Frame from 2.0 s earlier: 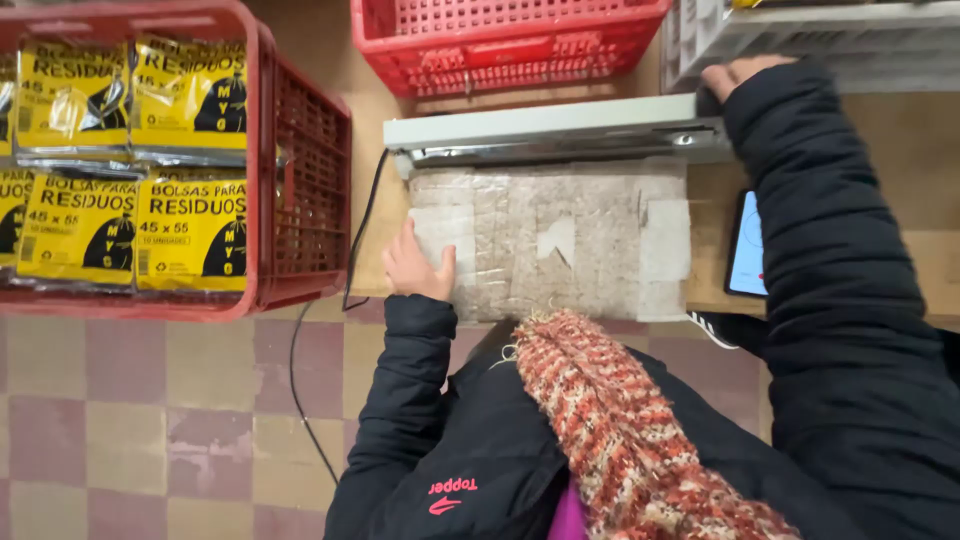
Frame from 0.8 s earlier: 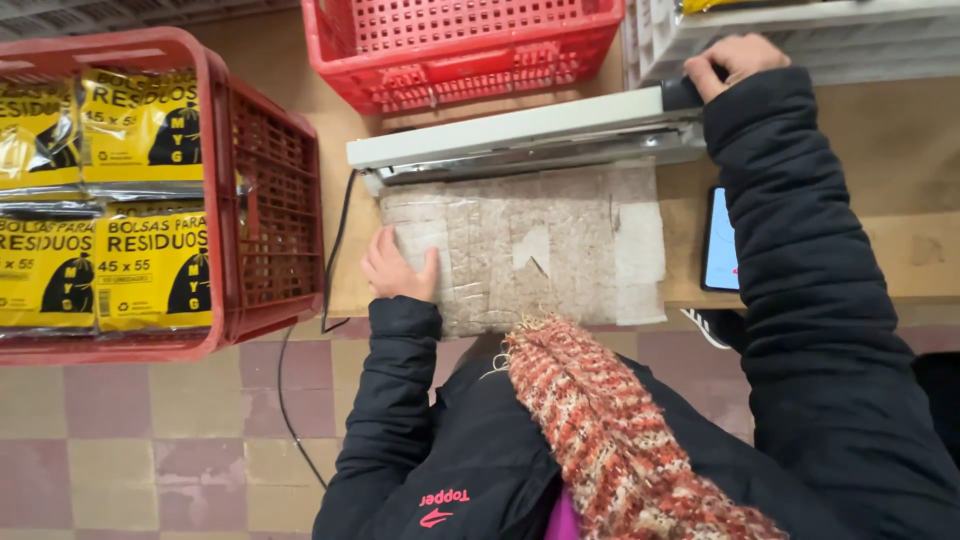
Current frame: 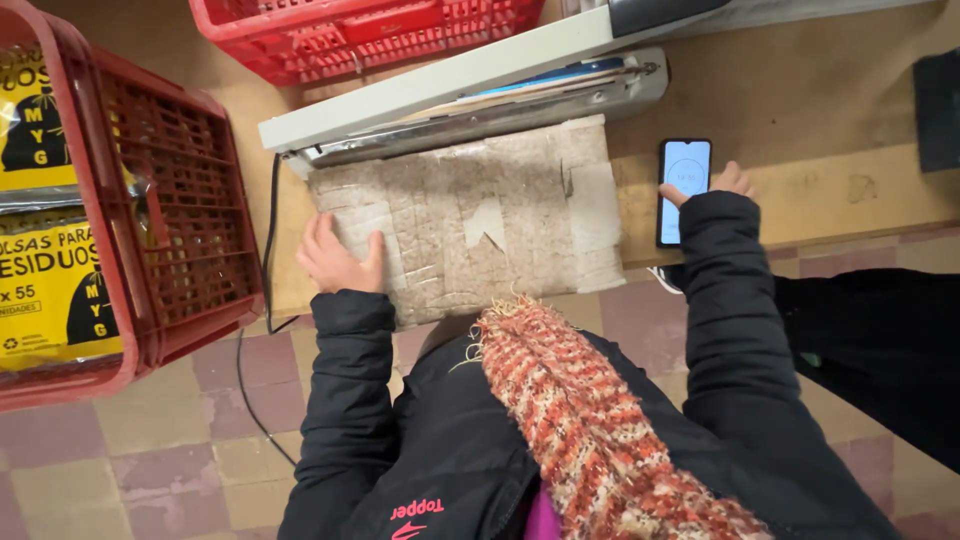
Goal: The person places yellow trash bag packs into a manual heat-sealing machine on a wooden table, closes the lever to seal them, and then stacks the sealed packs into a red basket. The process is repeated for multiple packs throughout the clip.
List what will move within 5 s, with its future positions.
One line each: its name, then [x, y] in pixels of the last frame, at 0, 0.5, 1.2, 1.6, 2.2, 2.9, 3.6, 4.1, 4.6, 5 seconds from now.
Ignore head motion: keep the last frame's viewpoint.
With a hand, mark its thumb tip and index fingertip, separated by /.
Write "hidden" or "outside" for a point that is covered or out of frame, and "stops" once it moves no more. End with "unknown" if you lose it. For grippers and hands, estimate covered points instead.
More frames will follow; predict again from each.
grey heat sealer with black-handled lever: [473, 102] [473, 102] [495, 116] [473, 109] [472, 105] [445, 109] [419, 123] [413, 109] stops
taped cardboard pad: [473, 222] [473, 222] [473, 222] [473, 222] [486, 238] [481, 227] stops
black smartphone: [684, 189] [683, 189] [691, 199] [696, 205] stops
left hand: [376, 235]/[328, 214] [372, 233]/[320, 212] [336, 186]/[290, 167] [315, 170]/[266, 154] [356, 228]/[315, 205] [432, 231]/[424, 249] [454, 228]/[448, 246] [470, 222]/[455, 243] [475, 223]/[466, 242] [461, 239]/[451, 260]
right hand: [663, 191]/[734, 158] [655, 192]/[719, 167] [648, 118]/[671, 84] [630, 133]/[659, 98] [607, 188]/[647, 140] [567, 36]/[578, 31] [553, 42]/[564, 50] [524, 21]/[536, 33] [531, 28]/[540, 38] [522, 24]/[534, 36]

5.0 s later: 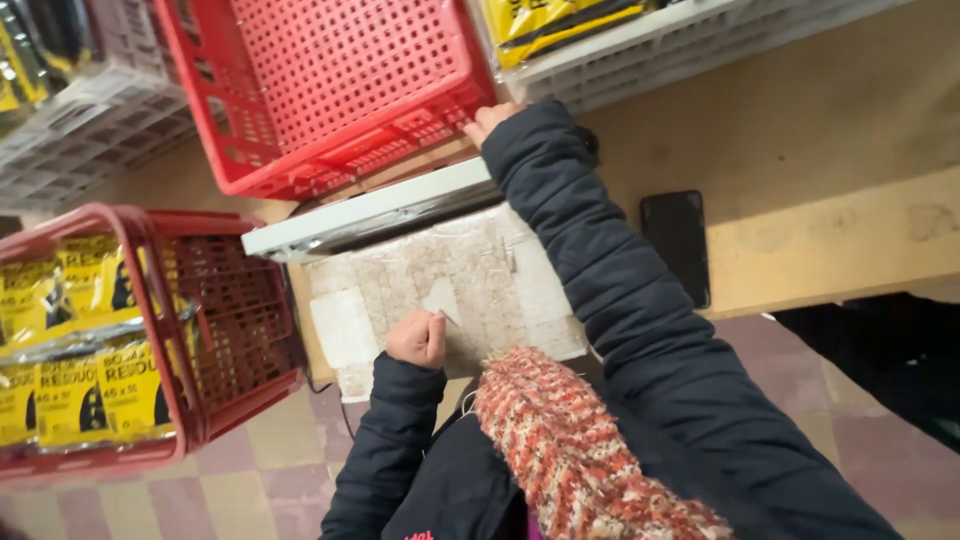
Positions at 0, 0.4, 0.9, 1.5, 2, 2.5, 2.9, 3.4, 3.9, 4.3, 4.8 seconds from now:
grey heat sealer with black-handled lever: [402, 207] [414, 206] [443, 200] [423, 201] [405, 208] [405, 208] [405, 208] [391, 203] [428, 215] [416, 200] [426, 192]
left hand: [438, 317]/[434, 336] [423, 350]/[422, 367] [426, 338]/[418, 344] [505, 235]/[451, 190] [465, 248]/[405, 212] [452, 247]/[391, 218] [450, 244]/[389, 217] [461, 289]/[445, 295] [455, 315]/[457, 324] [425, 293]/[431, 313] [410, 294]/[435, 319]
right hand: [467, 125]/[486, 128] [488, 136]/[507, 131] [507, 103]/[532, 88] [498, 94]/[522, 82] [470, 255]/[473, 243] [477, 230]/[477, 189] [477, 229]/[478, 188] [468, 118]/[490, 106] [507, 143]/[524, 127] [502, 140]/[521, 125] [506, 133]/[525, 119]

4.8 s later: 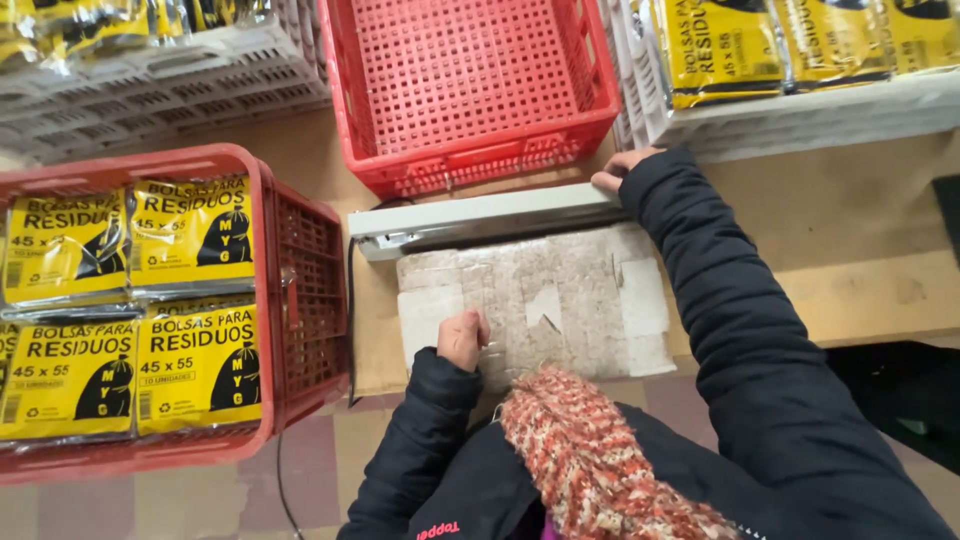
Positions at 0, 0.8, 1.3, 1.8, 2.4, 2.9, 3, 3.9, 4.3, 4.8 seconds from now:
grey heat sealer with black-handled lever: [498, 218] [489, 221] [511, 208] [511, 208] [511, 208] [516, 208] [501, 207] [492, 215] [480, 213] [497, 206]
left hand: [470, 311]/[482, 344] [482, 309]/[491, 341] [521, 294]/[500, 269] [521, 245]/[485, 206] [528, 252]/[490, 214] [522, 288]/[509, 267] [512, 290]/[502, 276] [494, 290]/[489, 301] [475, 279]/[476, 303] [477, 246]/[498, 213]
right hand: [593, 182]/[607, 175] [596, 170]/[609, 164] [606, 214]/[604, 190] [545, 236]/[553, 202] [539, 244]/[547, 206] [598, 140]/[623, 127] [596, 154]/[615, 146] [589, 183]/[601, 172] [582, 183]/[594, 175] [595, 162]/[604, 144]

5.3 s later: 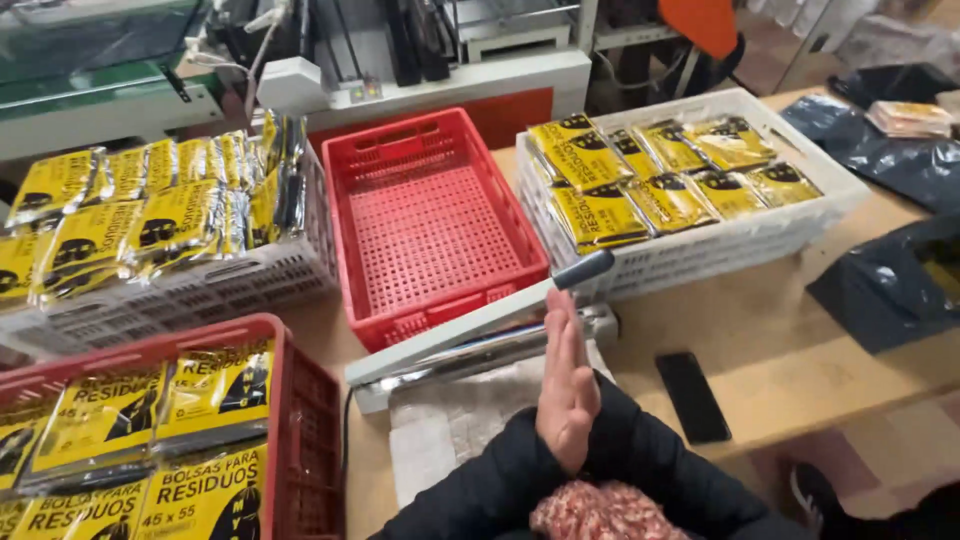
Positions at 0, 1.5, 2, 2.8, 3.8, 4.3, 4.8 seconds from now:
left hand: [534, 327]/[576, 317] [394, 392]/[397, 317] [399, 394]/[401, 319] [410, 385]/[404, 316] [448, 401]/[465, 363] [447, 413]/[484, 441] [425, 391]/[449, 445]
right hand: [586, 418]/[580, 342] [641, 376]/[599, 305] [618, 374]/[573, 305] [605, 369]/[559, 302] [539, 402]/[506, 329] [891, 284]/[837, 195] [748, 350]/[646, 361]

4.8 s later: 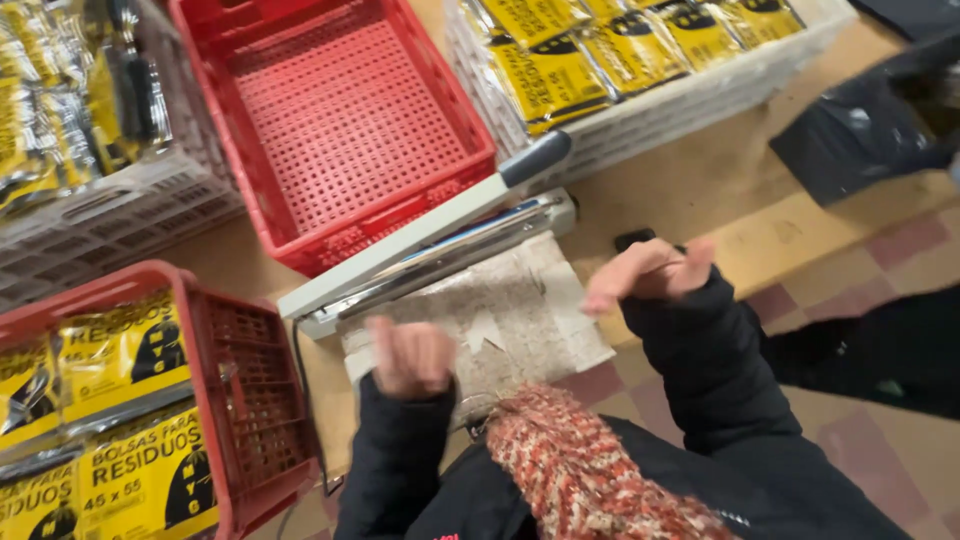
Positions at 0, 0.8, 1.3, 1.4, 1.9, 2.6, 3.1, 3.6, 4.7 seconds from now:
grey heat sealer with black-handled lever: [429, 255] [429, 255] [429, 255] [429, 255] [429, 255] [408, 255] [404, 250] [419, 241] [410, 229]
left hand: [367, 330]/[403, 381] [254, 401]/[300, 441] [265, 397]/[311, 437] [269, 396]/[319, 436] [348, 366]/[370, 405] [419, 326]/[431, 372] [391, 324]/[414, 367] [383, 327]/[408, 370] [446, 265]/[413, 235]
right hand: [724, 254]/[613, 273] [921, 404]/[815, 431] [895, 416]/[808, 436] [900, 414]/[811, 434] [570, 289]/[559, 273] [490, 206]/[496, 190] [491, 203]/[492, 183] [503, 194]/[506, 179] [474, 254]/[469, 212]

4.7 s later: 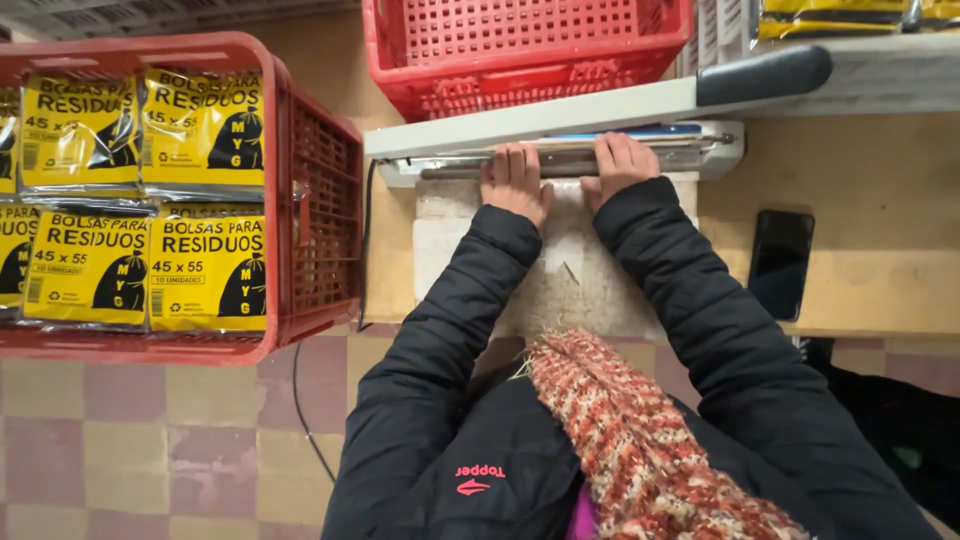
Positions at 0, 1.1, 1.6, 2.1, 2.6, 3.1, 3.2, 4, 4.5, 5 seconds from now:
yellow trash bag pack: [204, 129] [204, 129] [252, 104] [218, 103] [452, 221] [529, 269] [521, 281] [574, 255] [541, 243] [541, 243]
yellow trash bag pack: hidden hidden hidden [110, 191] [110, 191] [110, 191] [110, 191] [222, 131] [412, 227] [465, 263]
left hand: [549, 187]/[528, 142] [226, 187]/[219, 202] [215, 117]/[171, 123] [248, 130]/[206, 122] [426, 268]/[397, 225] [470, 226]/[478, 219] [435, 222]/[439, 215] [193, 127]/[141, 123] [410, 264]/[381, 238] [459, 211]/[464, 214]
right hand: [585, 185]/[601, 136] [632, 177]/[620, 173] [537, 257]/[528, 250] [550, 216]/[537, 210] [502, 224]/[485, 194] [583, 230]/[581, 227] [588, 230]/[588, 225] [634, 200]/[639, 196] [541, 266]/[531, 210] [547, 230]/[547, 228]

